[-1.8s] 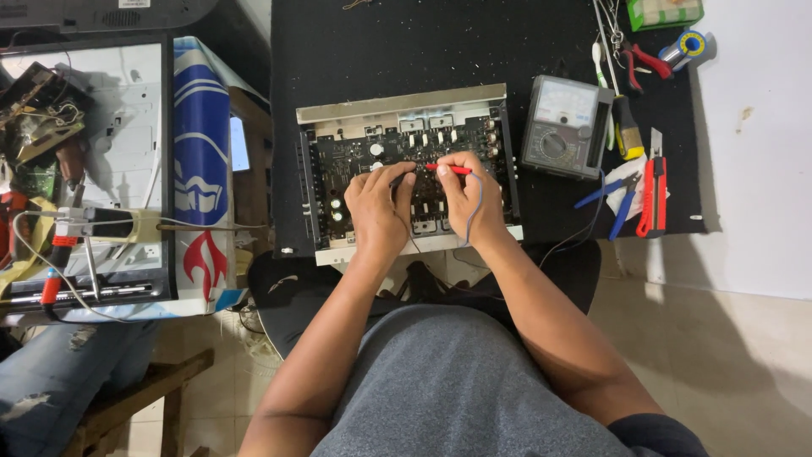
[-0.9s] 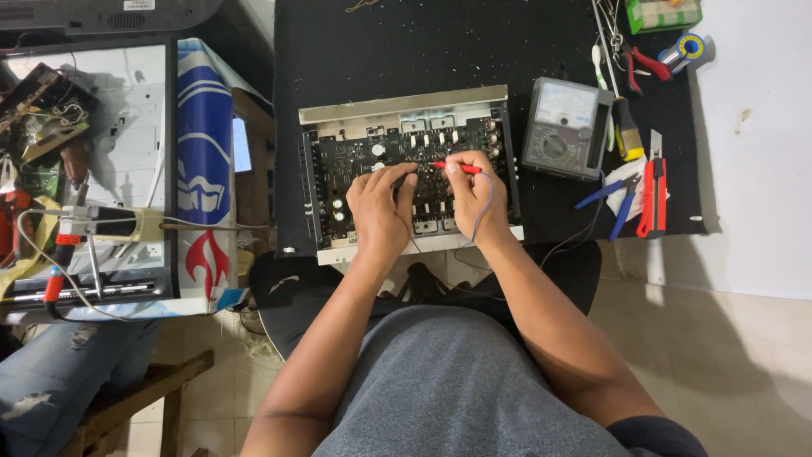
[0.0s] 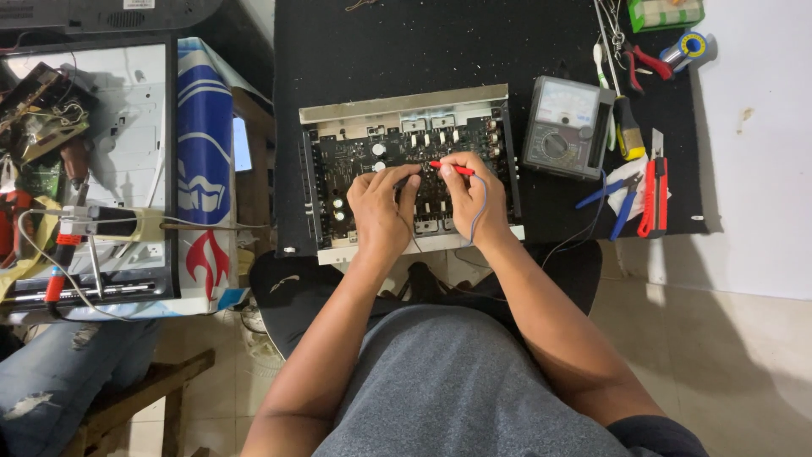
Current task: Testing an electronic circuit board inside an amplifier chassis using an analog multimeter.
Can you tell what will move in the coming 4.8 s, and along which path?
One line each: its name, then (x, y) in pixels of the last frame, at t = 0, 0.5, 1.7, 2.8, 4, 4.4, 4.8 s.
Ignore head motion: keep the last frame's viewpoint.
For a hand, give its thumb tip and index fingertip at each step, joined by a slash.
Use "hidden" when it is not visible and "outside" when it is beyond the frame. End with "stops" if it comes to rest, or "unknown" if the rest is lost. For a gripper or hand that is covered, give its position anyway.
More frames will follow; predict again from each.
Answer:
right hand: (445, 166)/(442, 164) (443, 167)/(442, 165) (448, 165)/(448, 165) (451, 163)/(449, 164) (431, 178)/(429, 171) stops

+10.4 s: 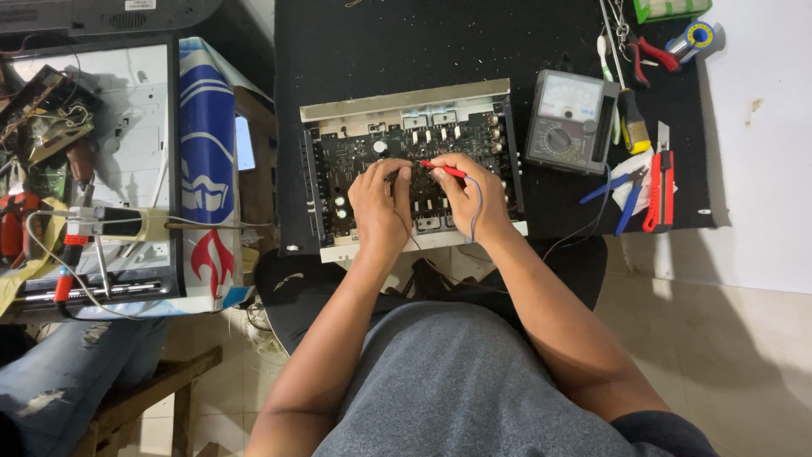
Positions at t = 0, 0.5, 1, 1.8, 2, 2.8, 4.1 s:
red multimeter probe: (445, 170) (444, 169) (445, 168) (451, 166) (448, 167) (449, 169) (460, 179)
left hand: (409, 169)/(410, 166) (410, 168)/(411, 168) (401, 170)/(398, 172) (401, 173)/(406, 171) (403, 173)/(408, 171) (401, 179)/(405, 172) (395, 179)/(396, 169)
right hand: (434, 172)/(430, 166) (435, 171)/(431, 163) (437, 172)/(433, 165) (446, 166)/(442, 159) (442, 168)/(437, 166) (442, 169)/(439, 163) (440, 176)/(450, 177)

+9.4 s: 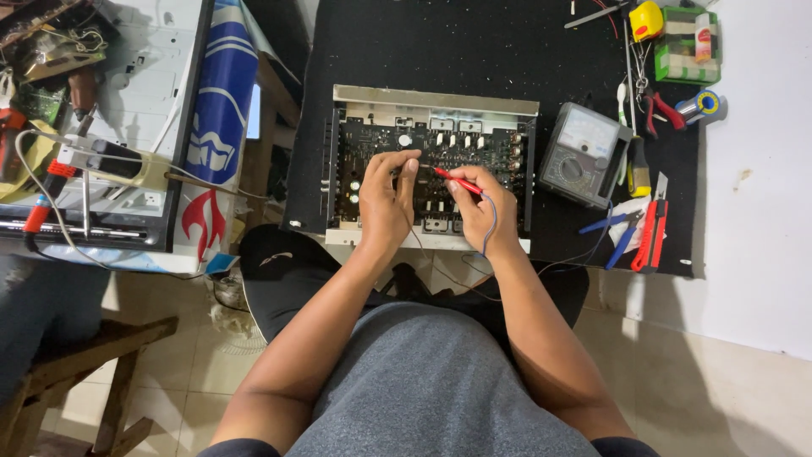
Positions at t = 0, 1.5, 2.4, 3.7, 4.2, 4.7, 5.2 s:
red multimeter probe: (461, 182) (477, 188) (477, 185) (515, 202) (486, 204) stops
black multimeter probe: (398, 170) (392, 187) (385, 174) (421, 199) (428, 203) (433, 206) (439, 204)
left hand: (408, 162)/(412, 161) (397, 178)/(407, 166) (398, 166)/(403, 155) (447, 198)/(444, 189) (451, 196)/(446, 190) (451, 202)/(451, 195) (456, 198)/(454, 193)
right hand: (451, 184)/(451, 177) (462, 179)/(466, 183) (459, 175)/(466, 169) (503, 194)/(502, 189) (476, 201)/(475, 196) stops

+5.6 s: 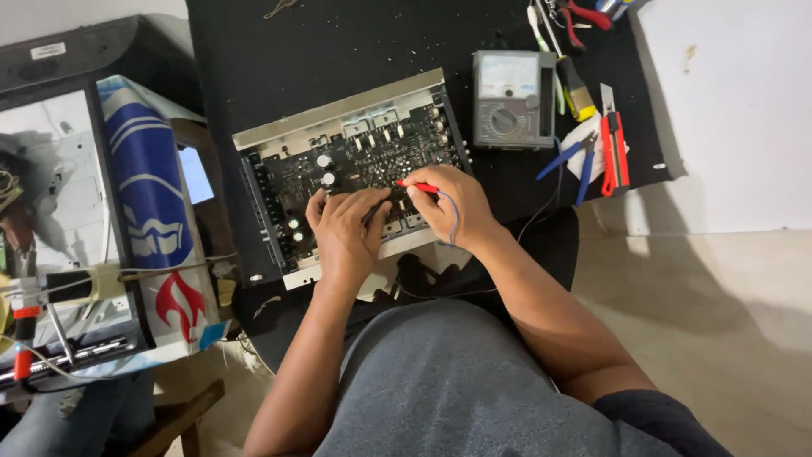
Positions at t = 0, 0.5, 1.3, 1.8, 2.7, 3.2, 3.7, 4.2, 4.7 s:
left hand: (392, 203)/(385, 193) (386, 200)/(382, 190) (389, 198)/(385, 188) (389, 198)/(385, 188) (386, 200)/(382, 191) (381, 202)/(381, 196) stops

